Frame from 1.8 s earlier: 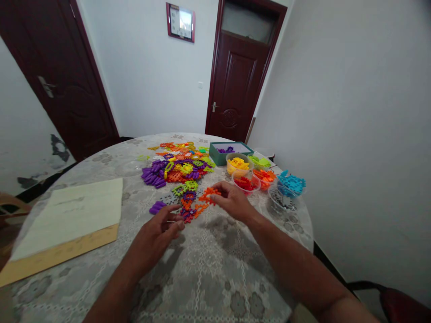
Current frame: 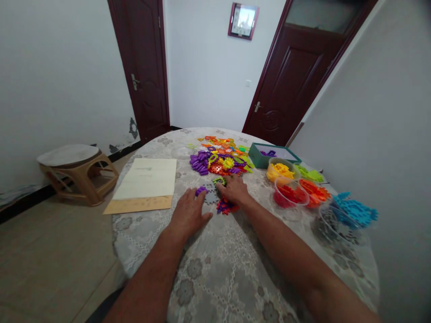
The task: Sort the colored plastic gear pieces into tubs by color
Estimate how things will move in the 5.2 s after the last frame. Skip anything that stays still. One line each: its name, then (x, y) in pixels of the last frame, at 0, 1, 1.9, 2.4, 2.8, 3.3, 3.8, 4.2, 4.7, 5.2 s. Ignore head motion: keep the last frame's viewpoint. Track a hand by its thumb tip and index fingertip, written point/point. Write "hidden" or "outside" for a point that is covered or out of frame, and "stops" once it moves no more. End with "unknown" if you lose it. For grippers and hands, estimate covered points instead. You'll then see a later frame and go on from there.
lime green square gear piece: (219, 182) (233, 213) (230, 202) (230, 202) (230, 202) (230, 202) (230, 202) (230, 202) (228, 205) (228, 207)
small lime green gear piece: hidden hidden (248, 198) (249, 196) (249, 195) (249, 195) (250, 195) (243, 197) (229, 203) (229, 205)
purple ridged piece: (201, 190) (225, 225) (211, 210) stops
dark purple triangle piece: (222, 208) (249, 248) stops
left hand: (209, 214)/(207, 193) (226, 234)/(232, 209) (215, 211)/(211, 197) (212, 202)/(217, 193) (214, 198)/(219, 189) (214, 201)/(217, 190) (209, 199)/(213, 190) (205, 197)/(207, 188) (206, 196)/(208, 186) (209, 194)/(210, 186)
right hand: (218, 183)/(223, 178) (236, 218)/(230, 204) (251, 198)/(247, 189) (253, 198)/(249, 187) (252, 197)/(248, 186) (253, 197)/(248, 187) (252, 195)/(250, 187) (248, 198)/(244, 189) (235, 204)/(228, 198) (230, 208)/(226, 197)

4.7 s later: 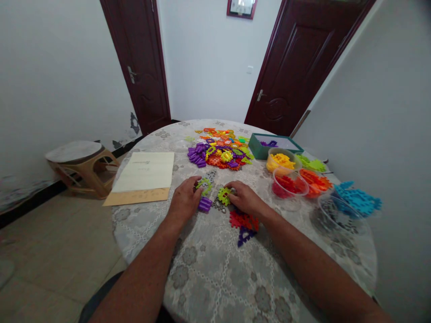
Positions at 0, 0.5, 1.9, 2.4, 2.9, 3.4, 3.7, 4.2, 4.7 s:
lime green ring gear piece: (205, 187) (208, 185) (243, 191) (312, 154) hidden hidden hidden hidden hidden
lime green square gear piece: (224, 196) (225, 198) (244, 193) (312, 155) hidden hidden hidden hidden hidden
small lime green gear piece: (226, 194) (226, 196) (245, 191) (314, 153) hidden hidden hidden hidden hidden
dark purple square frame piece: (242, 206) (242, 206) (242, 206) (242, 206) (242, 206) (242, 206) (242, 206) (231, 204) (218, 195)
orange triangle gear pieces: (249, 222) (249, 222) (249, 222) (249, 222) (249, 222) (250, 218) (243, 213) (237, 212) (233, 209)
left hand: (202, 188)/(204, 178) (204, 186)/(206, 178) (217, 193)/(217, 187) (203, 187)/(202, 184) (204, 187)/(203, 185) (207, 190)/(207, 187) (222, 203)/(225, 195) (228, 212)/(231, 208) (212, 198)/(217, 196)
right hand: (231, 195)/(225, 190) (226, 199)/(223, 188) (243, 190)/(240, 188) (309, 149)/(312, 150) (317, 148)/(318, 145) (257, 224)/(249, 209) (248, 218)/(244, 211) (246, 208)/(238, 205) (241, 207)/(235, 200)

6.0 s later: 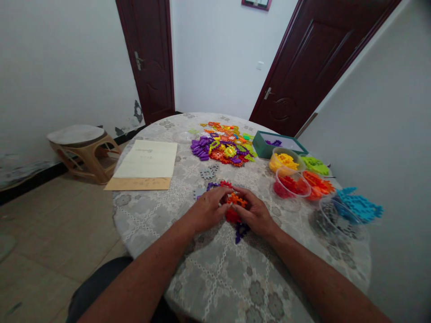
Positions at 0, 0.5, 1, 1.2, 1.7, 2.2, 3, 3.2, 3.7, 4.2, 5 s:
orange triangle gear pieces: (236, 200) (232, 202) (214, 183) (214, 182) (211, 182) (202, 174) (203, 174) (205, 174) (205, 173) (212, 182) (223, 195)
red solid square piece: (232, 215) (232, 215) (232, 214) (232, 213) (239, 198) (228, 185) (226, 186) (225, 186) (252, 176) hidden hidden
red square frame piece: (226, 185) (226, 185) (226, 185) (226, 185) (226, 185) (226, 187) (225, 187) (224, 188) (254, 178) hidden hidden
left hand: (228, 206)/(235, 194) (234, 204)/(235, 203) (213, 180)/(212, 174) (212, 180)/(210, 173) (211, 182)/(208, 172) (203, 175)/(198, 166) (205, 174)/(201, 166) (205, 174)/(202, 166) (205, 174)/(203, 166) (214, 178)/(211, 173) (224, 197)/(224, 184)
right hand: (233, 206)/(232, 188) (232, 211)/(229, 189) (234, 216)/(232, 207) (229, 221)/(227, 206) (239, 198)/(238, 198) (229, 190)/(226, 179) (229, 192)/(229, 184) (226, 193)/(226, 177) (253, 177)/(256, 181) (293, 177)/(291, 172) (238, 192)/(239, 190)

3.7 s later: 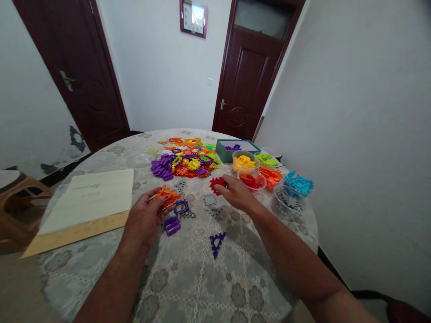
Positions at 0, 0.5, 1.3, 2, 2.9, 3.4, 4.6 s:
purple ridged piece: (172, 225) (172, 225) (172, 225) (172, 225) (172, 225) (172, 225) (179, 217)
dark purple triangle piece: (217, 242) (217, 242) (217, 242) (217, 242) (217, 242) (217, 242) (197, 205)
orange triangle gear pieces: (168, 196) (177, 202) (191, 212) (184, 210) (270, 162) hidden hidden
left hand: (167, 196)/(164, 189) (178, 198)/(175, 194) (191, 214)/(191, 201) (190, 208)/(187, 196) (175, 197)/(173, 195) (169, 198)/(169, 196) (171, 225)/(173, 217)
right hand: (216, 186)/(220, 189) (249, 176)/(247, 172) (205, 204)/(207, 202) (196, 221)/(186, 218) (273, 161)/(271, 158) (276, 164)/(274, 164) (200, 210)/(194, 202)

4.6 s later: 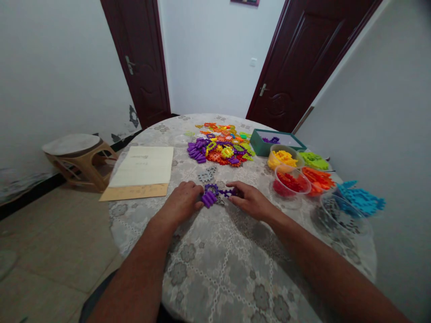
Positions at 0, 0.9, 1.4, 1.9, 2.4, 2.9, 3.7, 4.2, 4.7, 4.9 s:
purple ridged piece: (209, 199) (209, 199) (213, 183) (216, 183) (221, 188) (255, 148) hidden hidden hidden hidden
dark purple triangle piece: (227, 192) (217, 186) (224, 183) (223, 184) (225, 189) (257, 149) hidden hidden hidden hidden
dark purple square frame piece: (211, 189) (211, 188) (220, 185) (218, 186) (221, 193) (256, 151) hidden hidden hidden hidden
gray square gear piece: (239, 190) (239, 190) (239, 190) (239, 190) (239, 190) (239, 190) (239, 190) (241, 191) (245, 198) (246, 203)
left hand: (201, 204)/(203, 197) (207, 202)/(208, 195) (211, 187)/(210, 184) (218, 188)/(215, 185) (221, 190)/(216, 186) (207, 181)/(204, 182) (195, 200)/(195, 184) (196, 204)/(198, 194) (195, 201)/(199, 190) (196, 201)/(200, 188)
right hand: (230, 198)/(225, 188) (216, 194)/(214, 187) (215, 187)/(216, 185) (213, 188)/(216, 190) (216, 194)/(217, 191) (254, 149)/(258, 149) (246, 177)/(243, 172) (241, 196)/(242, 187) (249, 205)/(242, 196) (248, 209)/(246, 204)

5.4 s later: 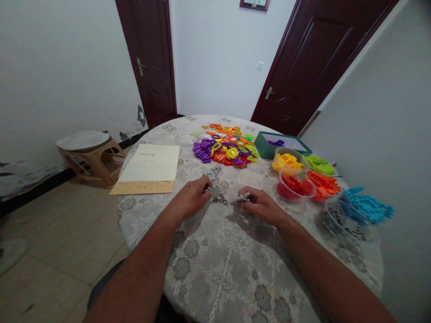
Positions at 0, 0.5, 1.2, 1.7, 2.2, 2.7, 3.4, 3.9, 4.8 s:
gray solid square piece: (211, 191) (214, 189) (219, 187) (235, 193) (349, 208) hidden hidden hidden hidden
dark gray triangle piece: (220, 197) (223, 200) (221, 190) (233, 194) (345, 209) hidden hidden hidden hidden
gray square gear piece: (243, 197) (236, 195) (240, 191) (242, 189) (353, 208) hidden hidden hidden hidden
light gray solid triangle piece: (238, 200) (232, 198) (235, 194) (238, 191) (350, 210) hidden hidden hidden hidden
gray open triangle pieces: (213, 173) (213, 173) (213, 173) (213, 173) (213, 173) (213, 173) (213, 173) (212, 174) (211, 183)
left hand: (209, 193)/(211, 190) (218, 203)/(226, 192) (217, 184)/(218, 193) (233, 190)/(229, 197) (228, 193)/(223, 194) (226, 193)/(222, 193) (222, 192)/(221, 193) (202, 185)/(201, 184) (205, 192)/(204, 182)
right hand: (240, 204)/(239, 202) (236, 198)/(238, 195) (238, 195)/(238, 191) (240, 194)/(240, 188) (358, 207)/(361, 196) (350, 215)/(351, 209) (322, 209)/(313, 205) (211, 180)/(216, 165) (216, 182)/(212, 172)

